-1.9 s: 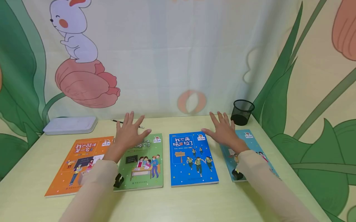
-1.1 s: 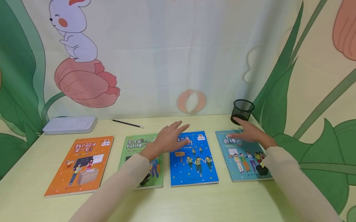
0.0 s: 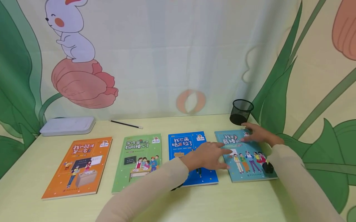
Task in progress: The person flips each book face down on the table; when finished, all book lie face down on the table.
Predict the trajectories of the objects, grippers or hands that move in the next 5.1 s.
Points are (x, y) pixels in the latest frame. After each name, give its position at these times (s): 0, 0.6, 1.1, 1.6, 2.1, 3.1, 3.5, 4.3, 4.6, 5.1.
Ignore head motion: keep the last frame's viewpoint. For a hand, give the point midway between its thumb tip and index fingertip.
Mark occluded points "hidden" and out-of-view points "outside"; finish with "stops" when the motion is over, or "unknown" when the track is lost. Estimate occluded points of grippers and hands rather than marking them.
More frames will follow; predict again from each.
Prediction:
teal book: (245, 155) (245, 155) (245, 155) (245, 155) (245, 155) (247, 152) (248, 151) (247, 143) (244, 138) (240, 128)
left hand: (227, 156) (233, 166) (233, 169) (232, 169) (232, 169) (232, 169) (232, 168) (239, 160) (245, 154) (247, 149)
right hand: (236, 130) (236, 131) (235, 129) (233, 129) (235, 127) (241, 124) (242, 123) (245, 114) (245, 109) (245, 101)

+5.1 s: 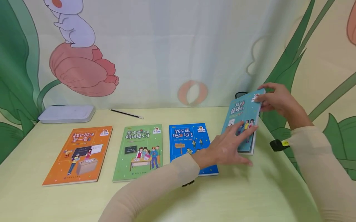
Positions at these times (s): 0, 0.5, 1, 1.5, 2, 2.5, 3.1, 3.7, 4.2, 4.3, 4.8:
teal book: (243, 121) (243, 118) (246, 113) (247, 110) (245, 109) (245, 108) (245, 110) (243, 112) (242, 114) (242, 115) (242, 122)
left hand: (249, 142) (243, 139) (236, 132) (233, 127) (230, 122) (229, 119) (231, 118) (227, 117) (225, 118) (225, 117) (224, 124)
right hand: (249, 95) (249, 92) (250, 90) (250, 87) (252, 82) (255, 87) (252, 95) (251, 98) (252, 102) (253, 102) (254, 106)

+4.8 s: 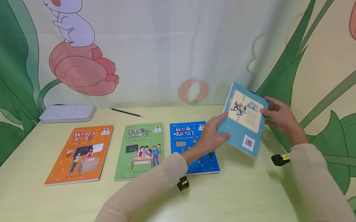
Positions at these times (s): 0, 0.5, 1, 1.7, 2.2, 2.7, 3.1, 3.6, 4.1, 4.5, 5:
teal book: (243, 120) (247, 129) (247, 137) (249, 140) stops
left hand: (225, 122) (228, 135) (231, 144) (233, 148) (234, 149) (235, 148) (235, 148) (233, 145) (217, 136) (202, 140) (196, 153)
right hand: (255, 103) (254, 108) (249, 114) (246, 119) (245, 121) (246, 121) (246, 121) (246, 119) (230, 112) (215, 112) (203, 119)

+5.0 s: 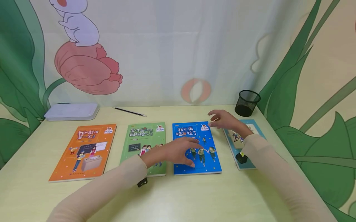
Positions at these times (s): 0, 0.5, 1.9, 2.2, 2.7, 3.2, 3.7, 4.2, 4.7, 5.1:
bright blue book: (196, 147) (196, 147) (196, 147) (196, 147) (196, 146) (196, 146) (196, 145) (197, 140) (196, 132) (195, 126)
left hand: (198, 153) (191, 162) stops
right hand: (206, 119) (202, 121) (197, 123) (198, 120) (202, 121) (202, 122) (203, 119) (206, 114) (208, 107) (209, 102)

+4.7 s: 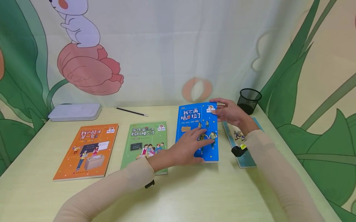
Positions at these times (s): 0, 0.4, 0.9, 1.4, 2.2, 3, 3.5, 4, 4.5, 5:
bright blue book: (197, 131) (195, 125) (196, 120) (201, 115) (204, 111) (199, 107) (199, 107) (196, 107) (196, 110) (195, 116)
left hand: (207, 148) (213, 145) (211, 140) (204, 133) (195, 121) (187, 110) (186, 107) (182, 106) (181, 108) (179, 115)
right hand: (208, 106) (210, 101) (212, 97) (213, 95) (214, 90) (215, 91) (211, 97) (210, 99) (211, 103) (214, 106)

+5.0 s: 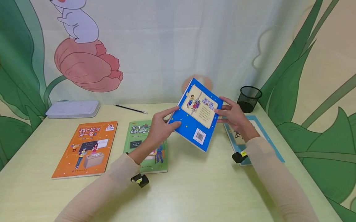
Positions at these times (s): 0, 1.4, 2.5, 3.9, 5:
bright blue book: (196, 114) (201, 139) stops
left hand: (180, 113) (187, 150) (188, 151) (178, 141) (151, 155)
right hand: (214, 104) (209, 117) (209, 120) (205, 115) (168, 114)

